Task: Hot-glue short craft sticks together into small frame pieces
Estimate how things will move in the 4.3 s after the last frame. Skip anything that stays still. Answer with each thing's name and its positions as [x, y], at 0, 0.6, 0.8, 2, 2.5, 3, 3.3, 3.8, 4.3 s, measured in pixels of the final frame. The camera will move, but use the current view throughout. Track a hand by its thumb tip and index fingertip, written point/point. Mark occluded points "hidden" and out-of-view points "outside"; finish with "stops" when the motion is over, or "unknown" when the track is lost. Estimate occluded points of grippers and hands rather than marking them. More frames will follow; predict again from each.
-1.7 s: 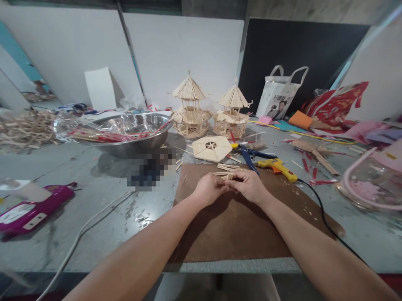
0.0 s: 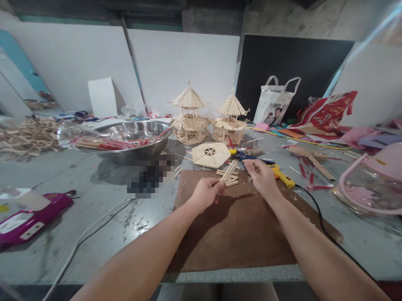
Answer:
yellow hot glue gun: [278, 173] [274, 170] [279, 158] [239, 172] [238, 173] [237, 173] [239, 172] [240, 170] [242, 168]
small craft-stick frame piece: [229, 171] [214, 166] stops
left hand: [226, 183]/[225, 190] [215, 174]/[216, 179] stops
right hand: [247, 164]/[244, 164] [275, 177]/[277, 173] [280, 169]/[284, 163] [235, 180]/[232, 174] [234, 181]/[230, 176] [233, 181]/[230, 177] [234, 180]/[231, 176] [236, 178]/[234, 175] [237, 177]/[235, 173]

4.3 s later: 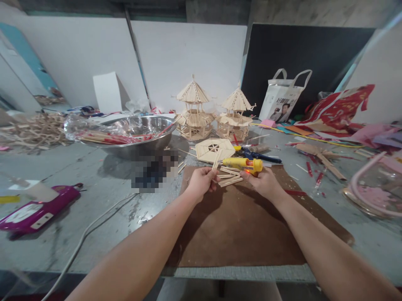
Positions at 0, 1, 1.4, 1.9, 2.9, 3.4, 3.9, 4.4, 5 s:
yellow hot glue gun: [247, 165] [253, 159] [255, 158] [257, 157] [268, 164] [273, 163] stops
small craft-stick frame piece: [217, 161] [220, 161] [221, 161] [222, 161] [225, 162] [234, 169] [236, 172] stops
left hand: [219, 170]/[219, 174] [221, 171]/[220, 177] [221, 172]/[220, 177] [222, 172]/[221, 178] [225, 174]/[224, 179] [231, 180]/[231, 185] [233, 183]/[232, 188] [233, 185]/[229, 188] [234, 185]/[229, 189]
right hand: [242, 173]/[239, 170] [247, 168]/[246, 166] [249, 166]/[249, 169] [251, 164]/[250, 166] [273, 171]/[272, 160] [246, 166]/[242, 161] [245, 167]/[241, 161] [244, 168]/[241, 163] [242, 169]/[242, 167]

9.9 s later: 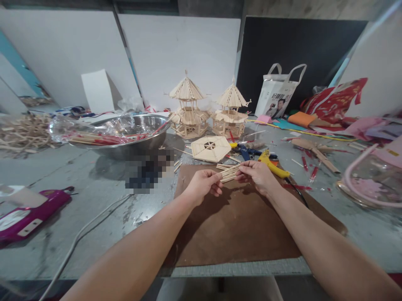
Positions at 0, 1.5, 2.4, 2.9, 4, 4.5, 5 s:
small craft-stick frame piece: [231, 172] [230, 173] [233, 181] [226, 168] [232, 176] [224, 164] [221, 161]
left hand: [223, 175]/[221, 180] [225, 176]/[222, 181] [228, 187]/[225, 196] [226, 174]/[231, 175] [231, 186]/[228, 194] [222, 174]/[221, 180] [218, 172]/[218, 177]
right hand: [239, 168]/[239, 167] [239, 167]/[240, 167] [246, 162]/[246, 161] [231, 170]/[232, 169] [238, 165]/[237, 168] [263, 162]/[262, 154] [267, 166]/[271, 155]

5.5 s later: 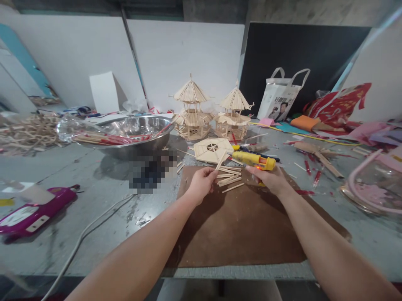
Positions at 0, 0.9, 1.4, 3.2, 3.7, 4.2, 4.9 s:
yellow hot glue gun: [258, 161] [249, 168] [250, 167] [259, 159] [259, 159] [260, 158] hidden
right hand: [248, 169]/[250, 173] [241, 175]/[243, 174] [242, 173]/[241, 171] [248, 164]/[248, 165] stops

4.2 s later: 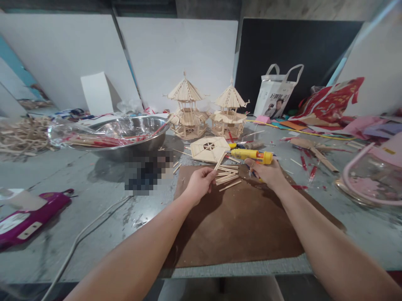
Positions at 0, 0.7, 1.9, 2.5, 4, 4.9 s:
yellow hot glue gun: [256, 156] hidden [262, 157] [266, 162] stops
small craft-stick frame piece: [220, 161] [221, 160] [221, 160] [222, 161] [230, 168] [232, 171]
short craft stick: [230, 186] [230, 186] [230, 186] [233, 184] [232, 168] [233, 172]
left hand: [219, 172]/[216, 178] [218, 172]/[217, 178] [218, 172]/[217, 178] [220, 172]/[218, 179] [226, 183]/[232, 175] [234, 184]/[233, 187]

